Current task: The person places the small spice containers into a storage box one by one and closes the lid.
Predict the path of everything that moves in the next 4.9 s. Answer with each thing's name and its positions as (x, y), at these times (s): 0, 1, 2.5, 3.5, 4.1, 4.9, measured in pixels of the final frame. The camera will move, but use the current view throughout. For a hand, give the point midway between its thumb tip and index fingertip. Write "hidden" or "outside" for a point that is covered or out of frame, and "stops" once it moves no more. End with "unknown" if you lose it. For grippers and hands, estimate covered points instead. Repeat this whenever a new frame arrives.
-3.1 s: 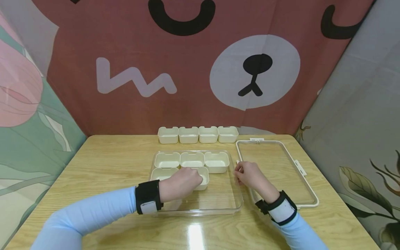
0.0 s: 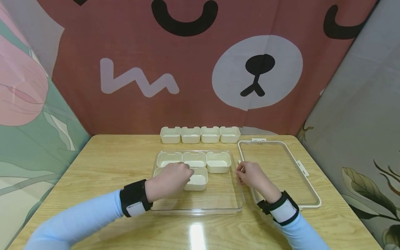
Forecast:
left hand: (189, 180) (168, 150) (165, 138) (169, 138) stops

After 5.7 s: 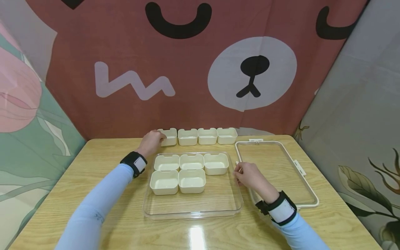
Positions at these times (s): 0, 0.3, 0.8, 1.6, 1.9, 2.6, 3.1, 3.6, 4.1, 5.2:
small cream spice container: (168, 137) (168, 136) (169, 135) (173, 140) (176, 143) (187, 152) (197, 157) (207, 160) (214, 166) (222, 174)
left hand: (165, 139) (165, 139) (167, 139) (170, 145) (172, 149) (183, 159) (194, 163) (202, 167) (209, 171) (214, 179)

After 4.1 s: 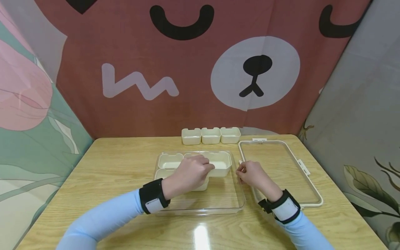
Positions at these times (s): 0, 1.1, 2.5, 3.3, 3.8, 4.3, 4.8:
small cream spice container: (216, 164) (224, 172) (224, 177) stops
left hand: (211, 169) (216, 177) (219, 183) stops

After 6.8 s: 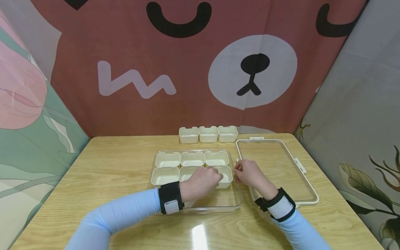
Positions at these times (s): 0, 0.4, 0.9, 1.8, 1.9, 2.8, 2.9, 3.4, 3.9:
left hand: (219, 183) (218, 181) (209, 168) (192, 140) (192, 139) (188, 133) stops

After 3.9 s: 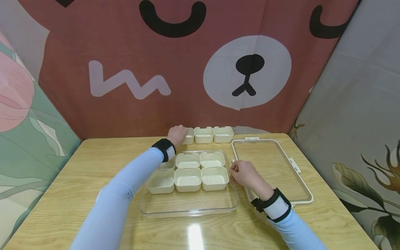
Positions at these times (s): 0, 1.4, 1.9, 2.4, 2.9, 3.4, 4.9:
small cream spice container: (188, 136) (188, 136) (186, 134) (182, 132) (178, 139) (174, 149) (160, 187)
left hand: (186, 135) (184, 134) (183, 134) (178, 136) (173, 144) (167, 154) (151, 197)

